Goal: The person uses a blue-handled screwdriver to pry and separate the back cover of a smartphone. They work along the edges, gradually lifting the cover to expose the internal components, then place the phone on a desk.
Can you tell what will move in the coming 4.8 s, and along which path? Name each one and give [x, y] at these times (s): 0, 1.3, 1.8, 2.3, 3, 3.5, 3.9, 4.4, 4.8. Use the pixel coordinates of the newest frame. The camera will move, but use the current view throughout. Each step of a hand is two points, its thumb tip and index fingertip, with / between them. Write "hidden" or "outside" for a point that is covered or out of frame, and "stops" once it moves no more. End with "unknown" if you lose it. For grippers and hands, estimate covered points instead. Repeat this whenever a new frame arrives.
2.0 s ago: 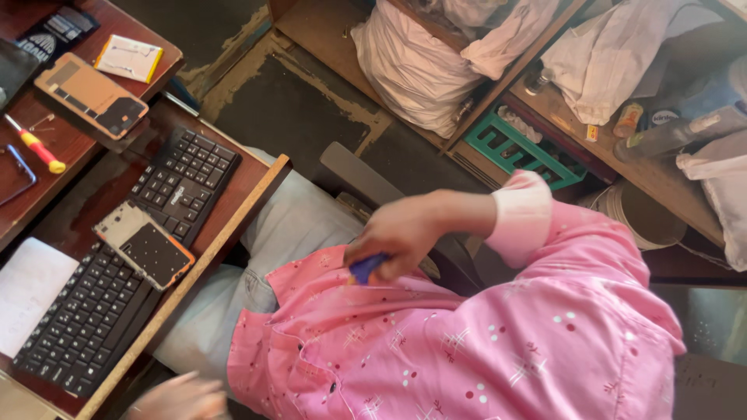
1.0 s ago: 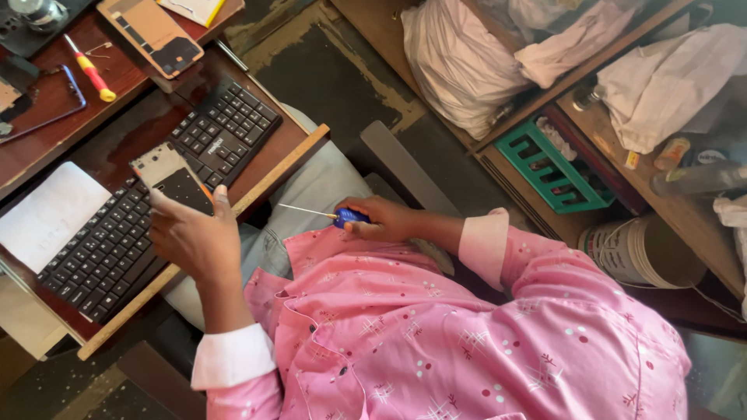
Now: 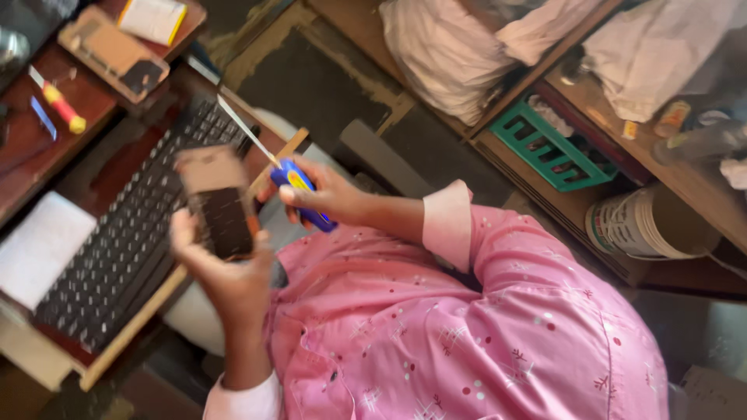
blue-handled screwdriver: [289, 180] [211, 281] [242, 363] [239, 369] [236, 371] [235, 371] [241, 378] stops
disassembled smartphone body: [218, 202] outside outside hidden hidden hidden hidden hidden hidden
left hand: [263, 233]/[182, 214] outside/[94, 375] outside unknown
right hand: [286, 190]/[277, 175] [210, 294]/[207, 271] [251, 379]/[238, 352] [244, 389]/[240, 357] [239, 391]/[237, 357] [238, 393]/[237, 357] [244, 399]/[238, 366] stops

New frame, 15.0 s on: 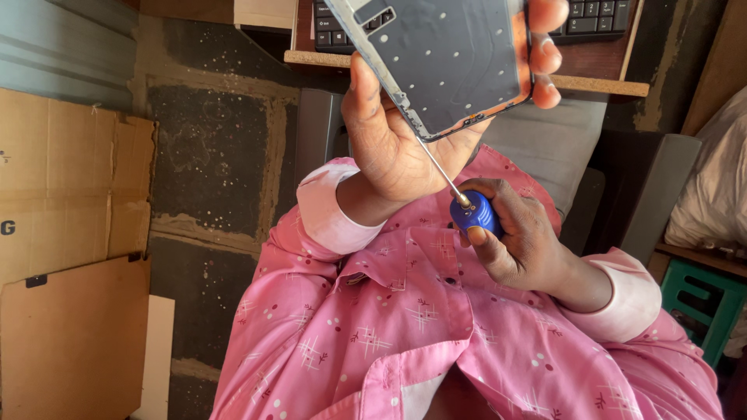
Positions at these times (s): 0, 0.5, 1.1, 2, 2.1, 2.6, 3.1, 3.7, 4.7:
blue-handled screwdriver: [468, 208] [469, 207] [469, 208] [475, 208] [470, 209] [468, 209] [472, 208] [501, 200] [522, 174]
disassembled smartphone body: [437, 44] [431, 43] [432, 43] [416, 47] [406, 45] [389, 45] [416, 48] [427, 30] [415, 27]
left hand: [348, 59]/[498, 28] [344, 57]/[493, 30] [345, 62]/[492, 30] [328, 83]/[487, 35] [327, 88]/[486, 37] [332, 102]/[498, 38] [355, 122]/[515, 41] [351, 89]/[485, 9] [370, 106]/[471, 22]
right hand: [472, 237]/[465, 194] [472, 237]/[465, 194] [473, 238]/[465, 194] [478, 234]/[466, 194] [473, 237]/[463, 196] [472, 236]/[462, 196] [477, 235]/[466, 195] [507, 225]/[491, 186] [526, 198]/[514, 159]

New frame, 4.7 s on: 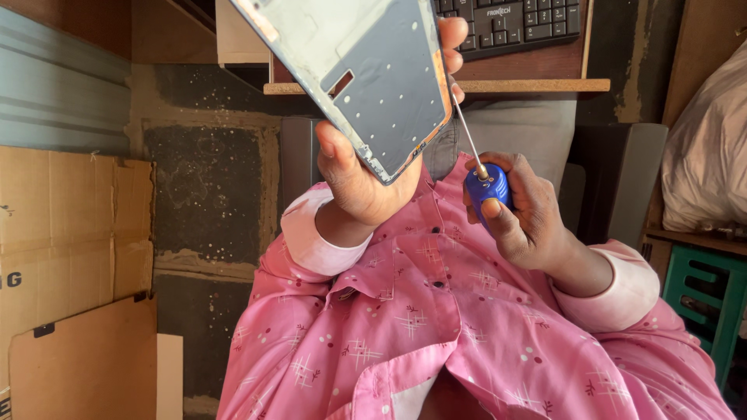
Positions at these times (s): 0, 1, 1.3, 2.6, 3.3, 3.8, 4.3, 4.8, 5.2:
disassembled smartphone body: [354, 61] [342, 65] [328, 65] [331, 71] [328, 71] [330, 70] [333, 70] stops
left hand: [318, 137]/[409, 48] [298, 134]/[385, 47] [295, 150]/[378, 52] [322, 173]/[388, 50] [322, 173]/[380, 50] [323, 171]/[381, 47] [323, 171]/[381, 48] [323, 171]/[381, 49] [322, 169]/[387, 55]

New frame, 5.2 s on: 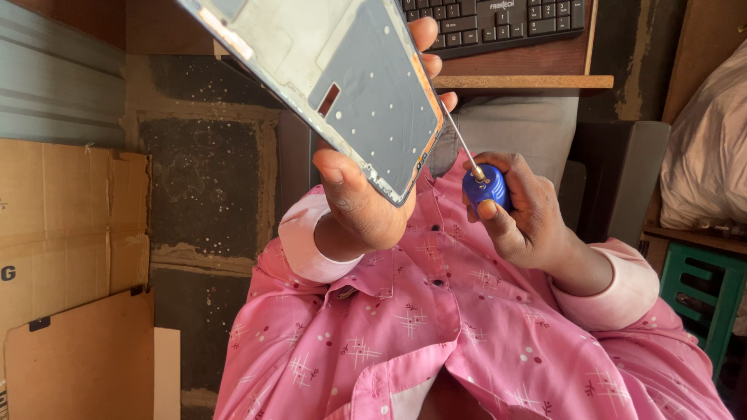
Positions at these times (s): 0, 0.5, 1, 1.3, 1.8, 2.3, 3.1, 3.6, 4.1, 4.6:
blue-handled screwdriver: [482, 180] [501, 172] [492, 178] [490, 178] [491, 177] stops
disassembled smartphone body: [331, 65] [331, 66] [339, 68] [348, 66] [358, 64] [356, 66] [374, 70] stops
left hand: [316, 169]/[385, 48] [315, 171]/[385, 48] [324, 174]/[389, 49] [328, 170]/[395, 45] [338, 166]/[398, 47] [333, 170]/[399, 52] [352, 172]/[405, 48] [353, 178]/[407, 51] [356, 172]/[416, 49] [356, 174]/[418, 52]
right hand: [482, 207]/[475, 166] [497, 196]/[495, 156] [487, 206]/[491, 159] [484, 204]/[489, 160] [485, 202]/[489, 160] [486, 205]/[490, 162] stops

